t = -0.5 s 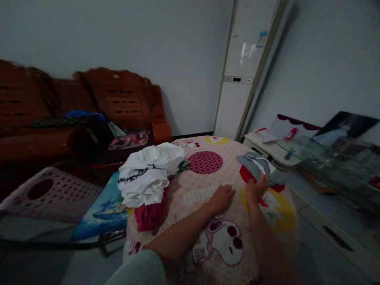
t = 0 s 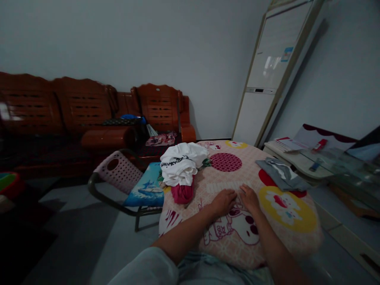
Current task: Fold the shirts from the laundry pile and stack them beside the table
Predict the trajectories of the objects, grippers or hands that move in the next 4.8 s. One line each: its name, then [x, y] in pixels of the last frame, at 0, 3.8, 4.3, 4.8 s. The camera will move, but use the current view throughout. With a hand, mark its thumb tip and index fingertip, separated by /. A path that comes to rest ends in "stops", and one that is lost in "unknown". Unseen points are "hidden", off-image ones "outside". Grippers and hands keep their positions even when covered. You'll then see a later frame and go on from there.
white T-shirt: [178, 166] [252, 179] [231, 201] [221, 167]
left hand: [236, 203]/[237, 197] [223, 158]/[225, 161] [216, 179]/[214, 178] [205, 169]/[204, 162]

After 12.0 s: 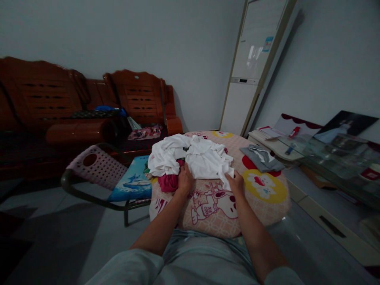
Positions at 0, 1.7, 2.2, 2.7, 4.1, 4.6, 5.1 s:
white T-shirt: [208, 160] [219, 156] [220, 162] [220, 165] [220, 166] [221, 169] [220, 166]
left hand: [190, 174]/[186, 164] [197, 158]/[196, 157] [196, 171]/[197, 169] [198, 179]/[197, 177] unknown
right hand: [227, 173]/[227, 173] [248, 157]/[248, 159] [250, 167]/[252, 167] [257, 173]/[259, 175] [207, 173]/[205, 169] stops

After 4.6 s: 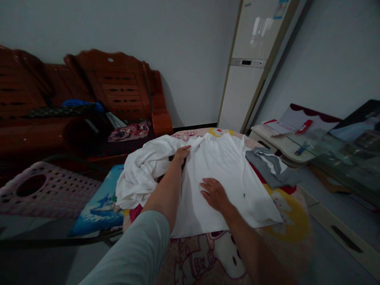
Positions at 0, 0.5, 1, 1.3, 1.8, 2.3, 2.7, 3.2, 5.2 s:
white T-shirt: [220, 184] [219, 182] [219, 181] [218, 181] [217, 182] [218, 183] [220, 182] [219, 182] [231, 176]
right hand: [202, 191]/[199, 185] [203, 191]/[199, 185] [202, 191]/[200, 185] [203, 191]/[199, 185] [186, 217]/[186, 219] [177, 234]/[173, 228] [188, 222]/[177, 212] [178, 228]/[179, 229] unknown

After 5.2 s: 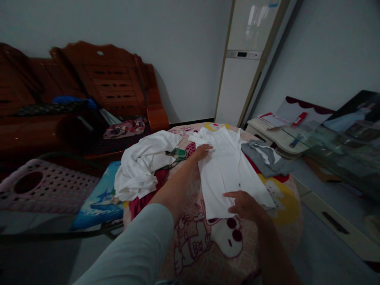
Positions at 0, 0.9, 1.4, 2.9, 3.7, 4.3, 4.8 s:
white T-shirt: [227, 168] [226, 169] [225, 168] [227, 168] [216, 169] [212, 172] [211, 173]
left hand: [205, 151]/[211, 147] [210, 191]/[208, 172] [218, 209]/[220, 188] [202, 145]/[201, 143] [189, 144]/[192, 139] [187, 149]/[188, 142] [204, 166]/[201, 157]

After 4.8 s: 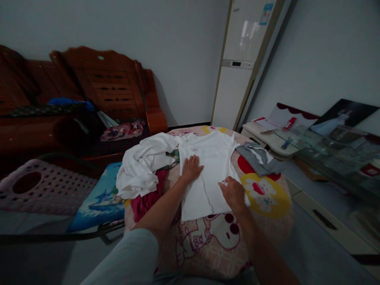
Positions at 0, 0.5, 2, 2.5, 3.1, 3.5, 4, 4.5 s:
left hand: [203, 167]/[199, 158] [219, 175]/[223, 169] [225, 189]/[226, 188] [222, 194]/[224, 192] [220, 185]/[223, 182] [199, 173]/[201, 170] stops
right hand: [220, 184]/[223, 183] [224, 189]/[221, 189] [216, 144]/[213, 144] [211, 134]/[209, 133] [226, 161]/[225, 160] [226, 151]/[224, 154] [217, 147]/[219, 147] [219, 146]/[221, 147]

